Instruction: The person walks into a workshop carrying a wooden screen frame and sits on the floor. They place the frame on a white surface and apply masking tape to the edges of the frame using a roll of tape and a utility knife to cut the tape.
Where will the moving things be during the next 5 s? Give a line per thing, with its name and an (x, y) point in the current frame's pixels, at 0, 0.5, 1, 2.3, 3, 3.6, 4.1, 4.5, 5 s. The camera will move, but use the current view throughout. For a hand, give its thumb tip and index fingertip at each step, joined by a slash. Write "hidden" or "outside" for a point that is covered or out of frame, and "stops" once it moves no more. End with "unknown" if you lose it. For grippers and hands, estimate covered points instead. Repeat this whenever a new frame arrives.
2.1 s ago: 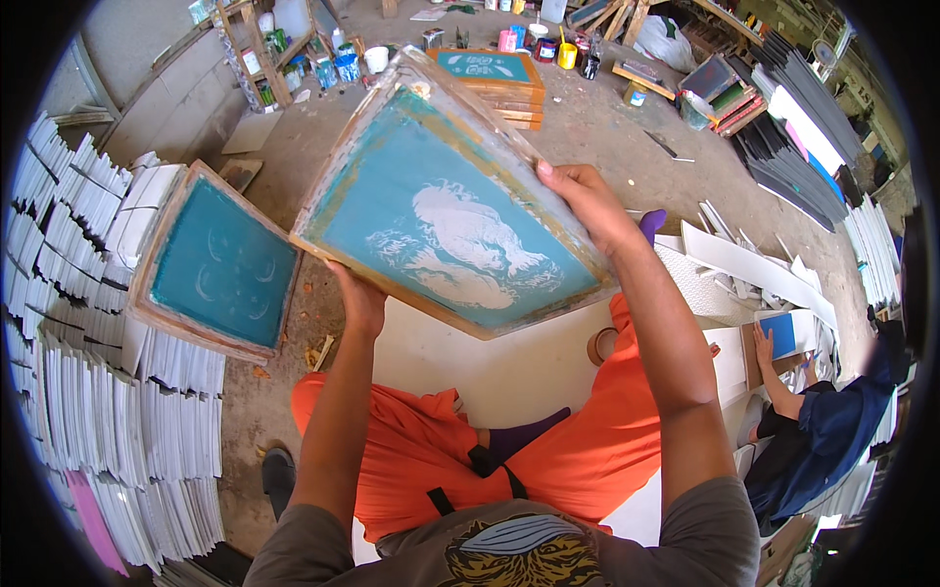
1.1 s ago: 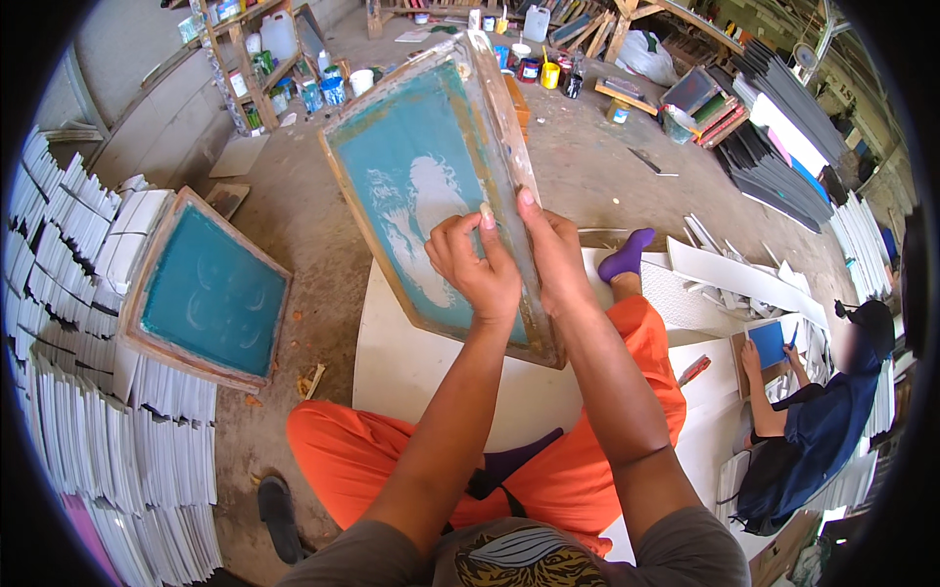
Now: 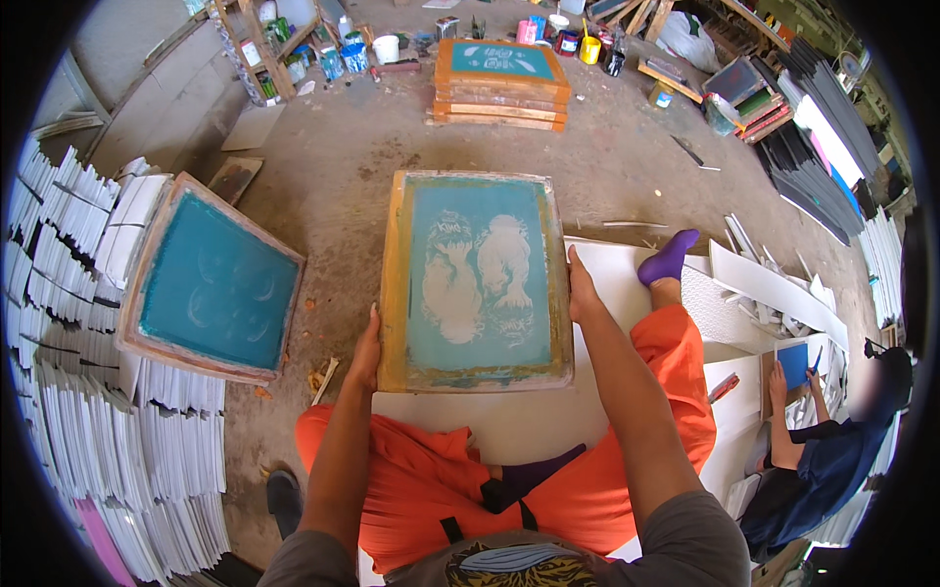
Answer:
wooden screen frame with teal mesh and white figure design: (476, 279) (488, 273) (490, 281) (486, 277) (486, 284) (488, 275) (487, 272) (492, 273) (496, 264)
left hand: (376, 307)/(404, 313) (402, 288)/(428, 298) (404, 294)/(426, 304) (397, 302)/(417, 314) (395, 307)/(414, 320) (405, 307)/(426, 318) (409, 303)/(430, 316) (410, 297)/(432, 306) (415, 287)/(441, 292)
right hand: (572, 246)/(544, 258) (470, 346)/(452, 302) (443, 219)/(443, 197) (520, 377)/(491, 342) (543, 254)/(538, 226) (454, 208)/(455, 180) (502, 277)/(504, 242) (515, 332)/(502, 299) (533, 351)/(540, 315)

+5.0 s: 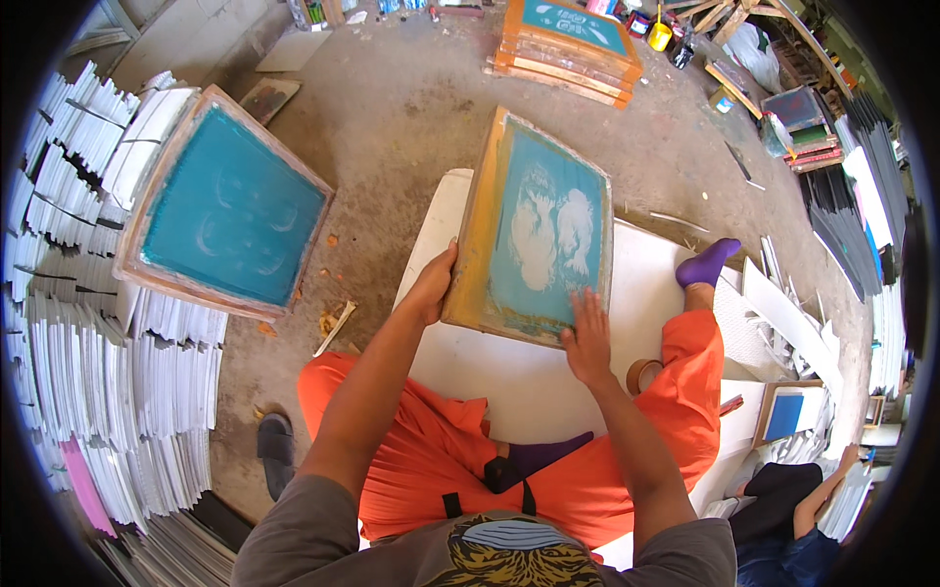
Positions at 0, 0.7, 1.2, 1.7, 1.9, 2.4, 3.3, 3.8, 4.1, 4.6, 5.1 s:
wooden screen frame with teal mesh and white figure design: (543, 232) (564, 235) (572, 253) (589, 256) (588, 256) (560, 249) (512, 258) (508, 261) (523, 249) (587, 226) (542, 274)
left hand: (454, 241)/(479, 250) (485, 237)/(514, 244) (488, 221)/(516, 233) (513, 228)/(532, 242) (511, 229)/(530, 243) (486, 242)/(503, 255) (412, 260)/(414, 263) (425, 281)/(420, 279) (427, 305)/(423, 290) (473, 320)/(489, 290) (467, 348)/(478, 325)
right hand: (562, 329)/(576, 294) (536, 349)/(553, 324) (524, 353)/(538, 343) (538, 364)/(546, 359) (534, 365)/(541, 362) (526, 336)/(546, 298) (554, 333)/(579, 310) (572, 311)/(589, 298) (608, 303)/(600, 296) (739, 279)/(695, 251) (625, 334)/(621, 311)

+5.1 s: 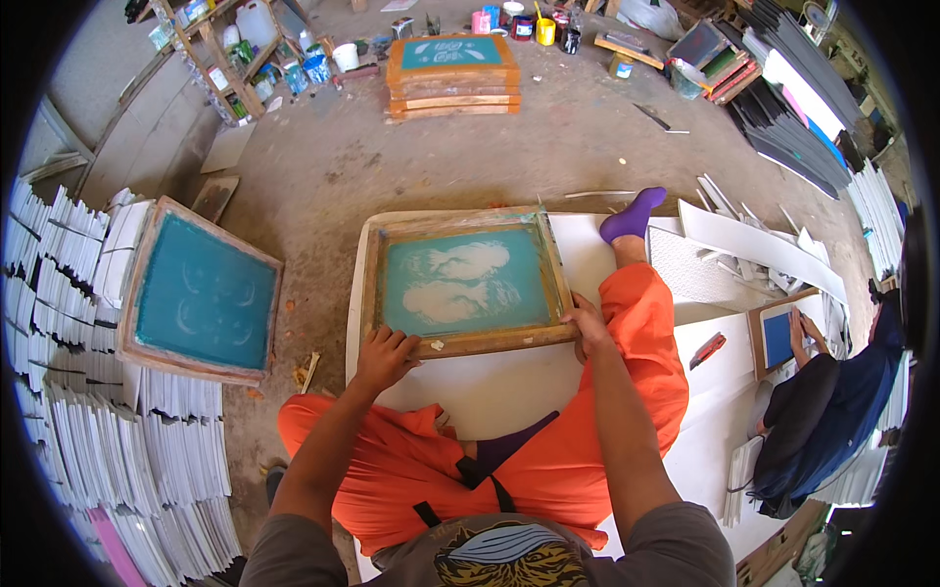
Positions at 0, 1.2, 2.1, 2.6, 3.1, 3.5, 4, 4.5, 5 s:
roll of brown tape: (582, 349) (582, 349) (565, 293) (559, 295) (533, 314) (535, 334) (479, 342) (478, 347) (468, 336)
left hand: (415, 365)/(416, 342) (405, 336)/(387, 321) (402, 306)/(387, 291) (539, 335)/(520, 266) (471, 313)/(542, 302) (448, 311)/(512, 307) (426, 311)/(486, 307) (431, 314)/(475, 301) (419, 308)/(481, 305)
right hand: (561, 312)/(556, 293) (539, 310)/(556, 314) (582, 303)/(577, 309) (606, 298)/(583, 296) (549, 349)/(576, 319) (529, 360)/(549, 318) (496, 371)/(516, 323) (480, 374)/(503, 319) (480, 363)/(496, 318)

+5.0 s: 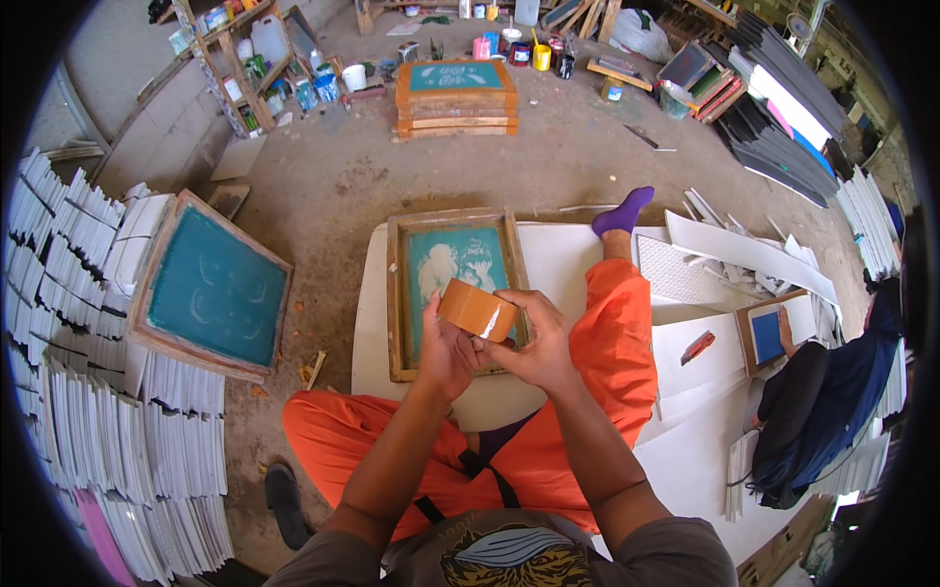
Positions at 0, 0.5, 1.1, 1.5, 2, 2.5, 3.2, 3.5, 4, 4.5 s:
roll of brown tape: (477, 311) (477, 310) (478, 315) (468, 318) (479, 317) (498, 305) (489, 295) (477, 292) (495, 294) (496, 297)
left hand: (433, 291)/(486, 294) (429, 293)/(483, 295) (431, 299)/(468, 289) (415, 299)/(489, 301) (427, 297)/(488, 303) (438, 296)/(488, 315) (482, 296)/(463, 269) (439, 271)/(482, 272) (444, 274)/(484, 274) (452, 275)/(481, 272)
right hand: (487, 339)/(502, 296) (484, 335)/(498, 293) (477, 343)/(496, 299) (477, 367)/(495, 316) (492, 342)/(486, 309) (546, 283)/(519, 286) (528, 288)/(507, 279) (530, 302)/(535, 287) (500, 321)/(514, 275) (496, 321)/(525, 274)

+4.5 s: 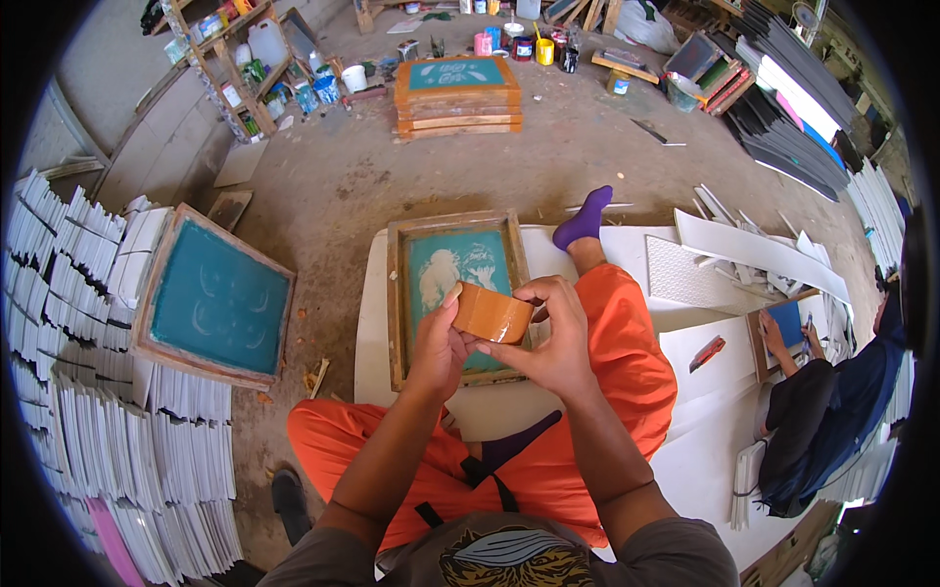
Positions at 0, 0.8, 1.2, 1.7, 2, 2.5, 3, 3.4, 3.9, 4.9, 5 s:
roll of brown tape: (491, 314) (491, 318) (481, 329) (488, 332) (489, 332) (484, 328) (486, 326) (485, 329) (485, 333) (480, 346) (481, 347)
left hand: (445, 292)/(477, 286) (445, 294)/(476, 288) (438, 301)/(486, 302) (446, 304)/(499, 310) (455, 312)/(485, 306) (461, 314)/(465, 303) (461, 312)/(469, 304) (454, 309)/(468, 306) (454, 301)/(469, 298) (484, 344)/(467, 290) (486, 346)/(467, 292)
right hand: (490, 340)/(520, 291) (487, 341)/(510, 301) (499, 356)/(500, 322) (505, 342)/(501, 322) (505, 341)/(500, 321) (500, 349)/(496, 335) (498, 349)/(496, 338) (493, 348)/(490, 336) (498, 339)/(495, 326) (509, 345)/(504, 340) (511, 346)/(505, 342)

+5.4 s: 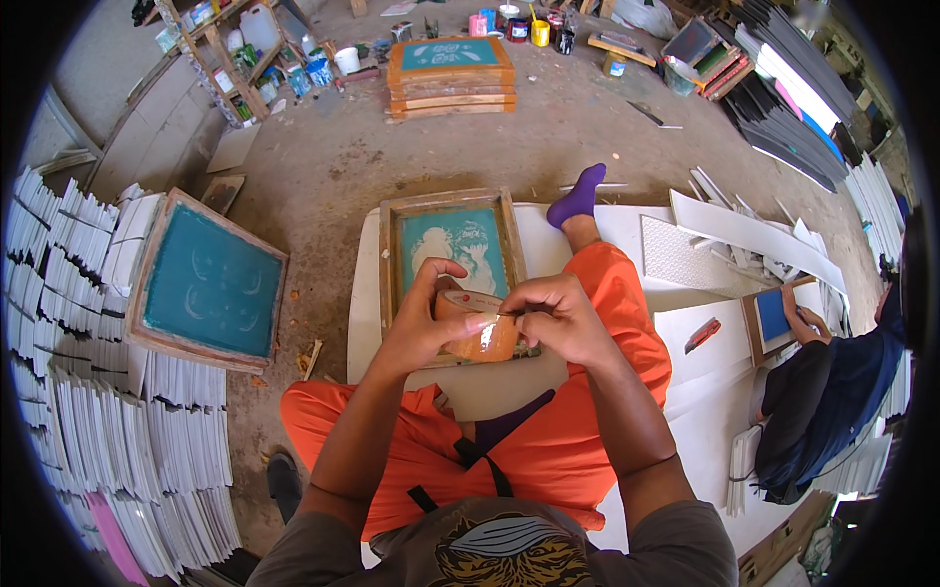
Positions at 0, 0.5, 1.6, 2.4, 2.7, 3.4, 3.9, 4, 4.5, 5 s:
left hand: (483, 322)/(462, 273) (484, 317)/(465, 278) (481, 307)/(463, 283) (484, 305)/(464, 282) (482, 303)/(464, 283) (478, 300)/(459, 284) stops
right hand: (512, 321)/(503, 319) (511, 322)/(504, 320) (506, 327)/(499, 312) (506, 330)/(500, 310) (503, 331)/(500, 310) (499, 334)/(495, 308) (500, 337)/(494, 309) stops

